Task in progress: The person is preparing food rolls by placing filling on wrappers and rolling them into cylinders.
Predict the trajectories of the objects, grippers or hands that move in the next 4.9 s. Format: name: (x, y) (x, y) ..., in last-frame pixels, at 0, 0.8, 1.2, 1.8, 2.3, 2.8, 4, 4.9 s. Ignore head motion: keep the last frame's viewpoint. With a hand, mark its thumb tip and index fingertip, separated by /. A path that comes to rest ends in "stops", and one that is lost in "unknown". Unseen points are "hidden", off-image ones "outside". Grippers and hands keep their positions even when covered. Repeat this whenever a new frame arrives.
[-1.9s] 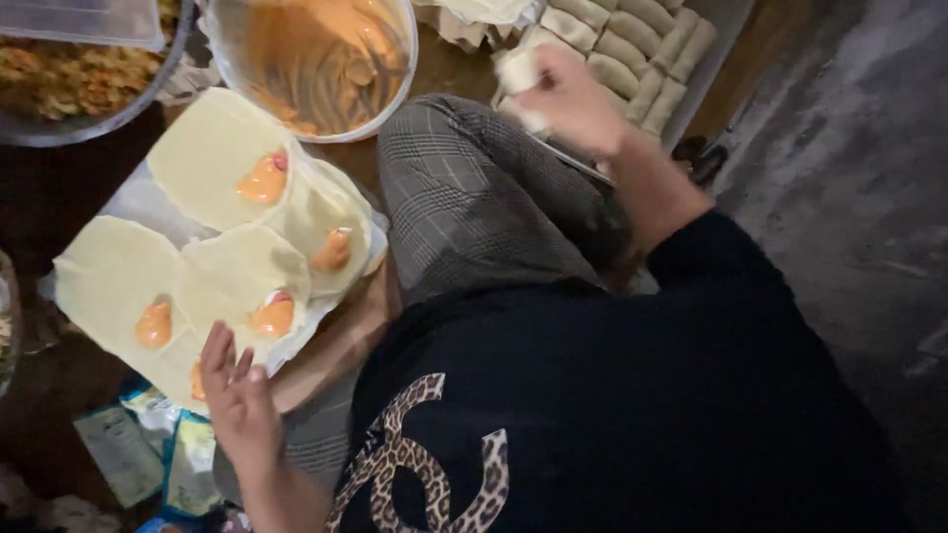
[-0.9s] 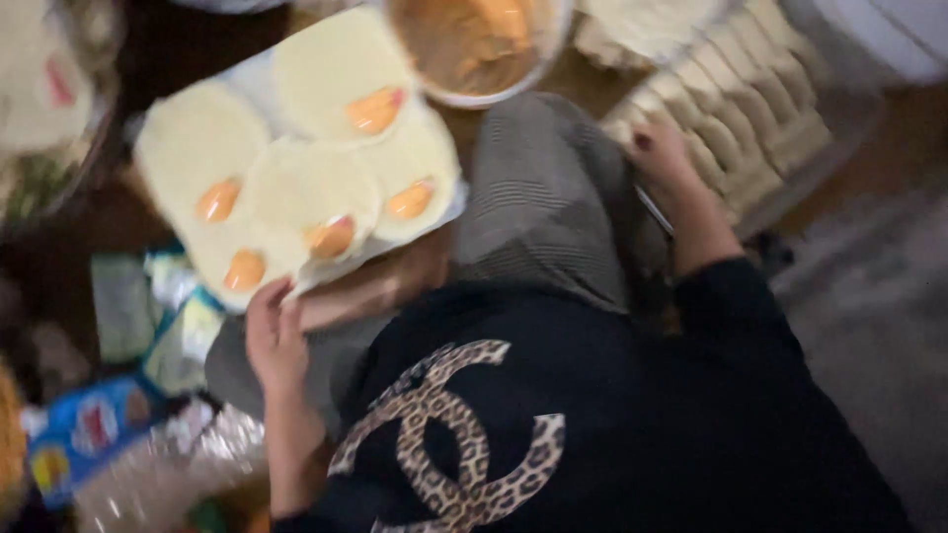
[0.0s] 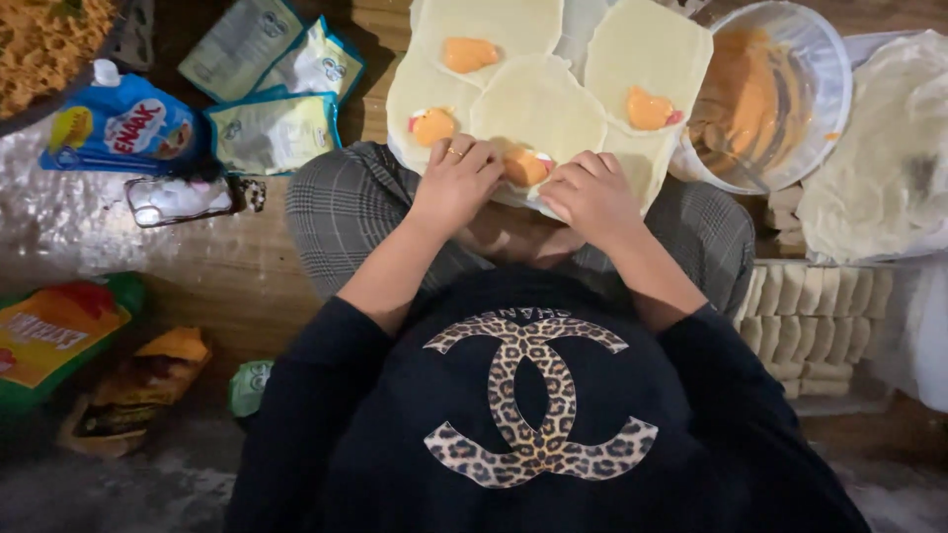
pale wrapper with orange filling: (536, 121) (532, 123) (539, 117) (542, 119) (564, 128) stops
left hand: (507, 178)/(498, 169) (504, 143)/(502, 137) (507, 136)/(501, 132) (485, 150)/(476, 158) (534, 173)/(533, 173) (577, 203)/(566, 170) (537, 159)/(537, 130) (548, 167)/(541, 116)
right hand: (537, 192)/(548, 190) (555, 141)/(557, 133) (533, 171)/(533, 158) (513, 170)/(501, 159) (616, 161)/(622, 160) (608, 142)/(607, 141) (576, 111)/(575, 106) (622, 85)/(615, 75)

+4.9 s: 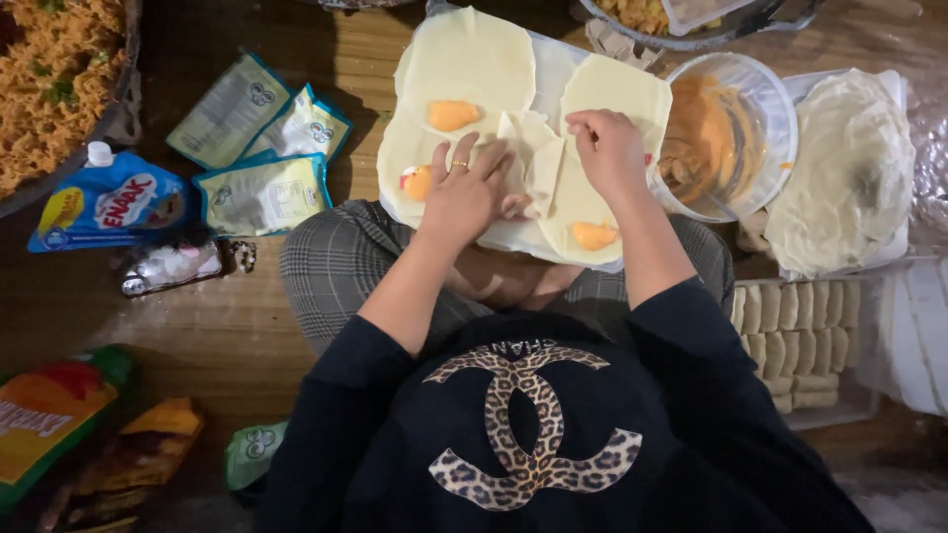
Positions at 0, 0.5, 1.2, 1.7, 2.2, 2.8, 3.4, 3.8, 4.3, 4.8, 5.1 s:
pale wrapper with orange filling: (529, 163) (537, 165) (536, 168) (539, 168) (537, 165) (534, 150) (539, 135) (539, 122) (541, 105) (582, 126) (590, 130)
left hand: (519, 204)/(508, 160) (531, 210)/(516, 195) (518, 229)/(520, 183) (516, 219)/(520, 197) (510, 198)/(512, 181) (511, 173)/(511, 154) (528, 143)/(523, 127) (504, 132)/(518, 107) (518, 120)/(520, 91) (529, 55)/(601, 83) (516, 88)/(598, 88)
right hand: (577, 131)/(570, 123) (573, 121)/(574, 117) (562, 158)/(561, 149) (540, 218)/(543, 199) (546, 208)/(552, 190) (558, 179)/(558, 160) (553, 161)/(548, 130) (559, 140)/(563, 118) (556, 132)/(557, 95) (607, 89)/(604, 46) (566, 243)/(623, 115)

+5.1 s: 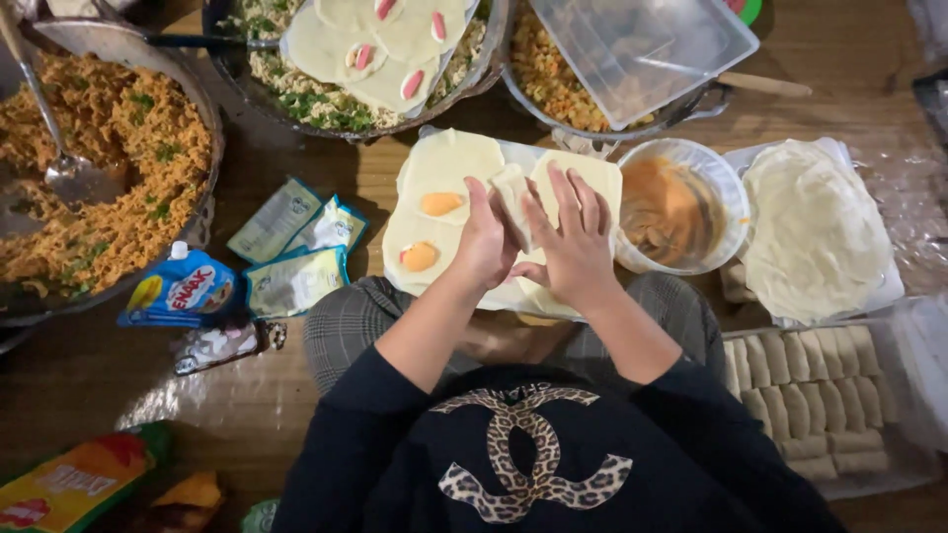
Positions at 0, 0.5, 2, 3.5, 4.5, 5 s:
pale wrapper with orange filling: (514, 207) (522, 218) (574, 234) (740, 419) hidden hidden
pale wrapper with orange filling: (449, 173) (449, 173) (449, 173) (449, 173) (449, 173) (465, 190)
left hand: (464, 190)/(525, 182) (469, 189)/(534, 195) (552, 270)/(556, 292) (514, 293)/(515, 275) (395, 188)/(396, 175) (440, 237)/(432, 226)
right hand: (502, 283)/(523, 192) (510, 295)/(529, 200) (593, 221)/(585, 227) (743, 430)/(744, 422) (579, 300)/(578, 271) (502, 247)/(499, 237)

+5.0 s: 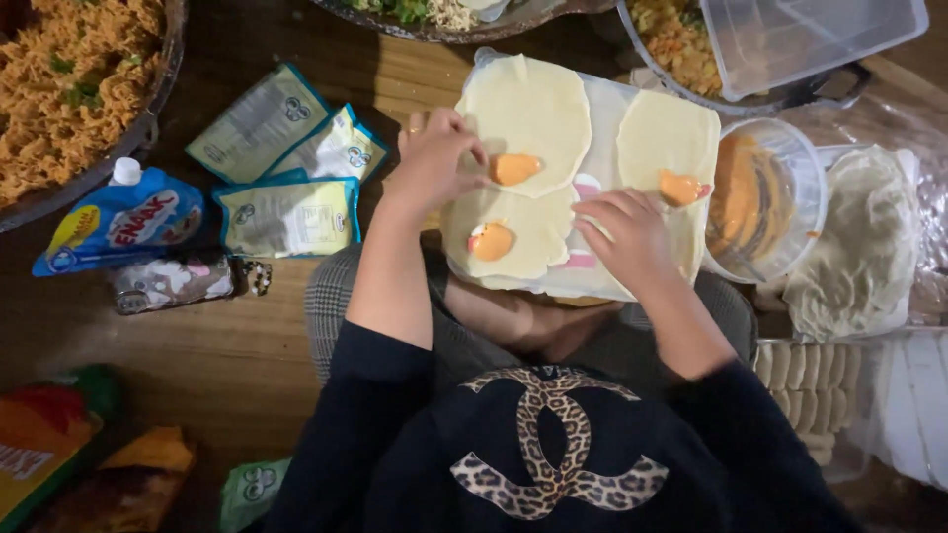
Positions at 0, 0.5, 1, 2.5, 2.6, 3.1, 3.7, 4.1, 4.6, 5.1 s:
pale wrapper with orange filling: (526, 126) (523, 116) (524, 114) (537, 114) (538, 113) (528, 112) (514, 110) (515, 109) (532, 109) (534, 111)
left hand: (487, 186)/(479, 170) (487, 187)/(476, 169) (483, 159)/(476, 155) (511, 147)/(506, 152) (515, 155)/(511, 159) (517, 174)/(521, 157) (512, 179)/(521, 154) (513, 187)/(521, 153) (508, 174)/(524, 128) (542, 184)/(550, 146)
right hand: (574, 223)/(575, 211) (539, 175)/(545, 174) (550, 149)/(550, 140) (587, 166)/(591, 156) (584, 152)/(586, 146) (553, 129)/(548, 120) (520, 100)/(532, 102) (517, 105)/(527, 107) (579, 103)/(567, 90) (565, 95)/(577, 96)

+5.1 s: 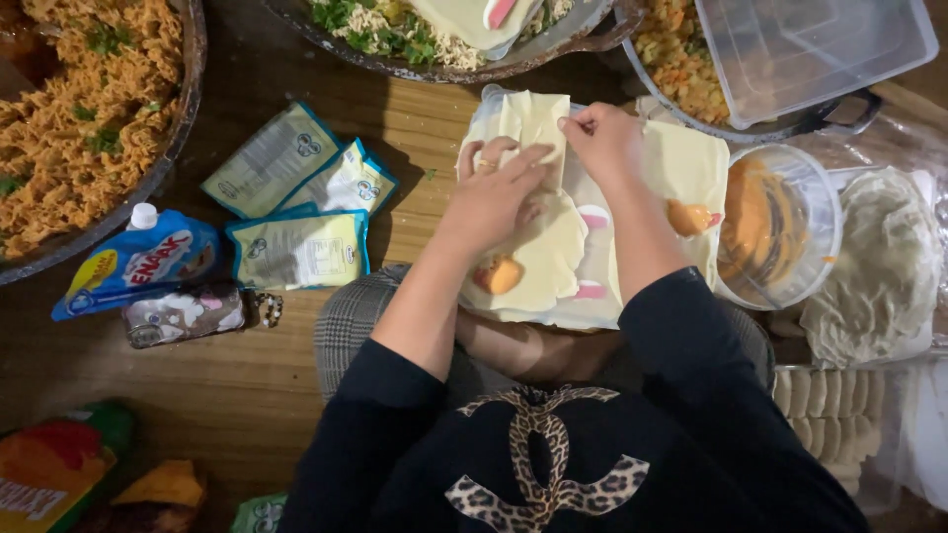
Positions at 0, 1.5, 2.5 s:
left hand: (541, 213)/(548, 177) (518, 201)/(515, 166) (523, 165)/(513, 146)
right hand: (563, 126)/(575, 127) (539, 170)/(543, 154) (548, 169)/(546, 142)

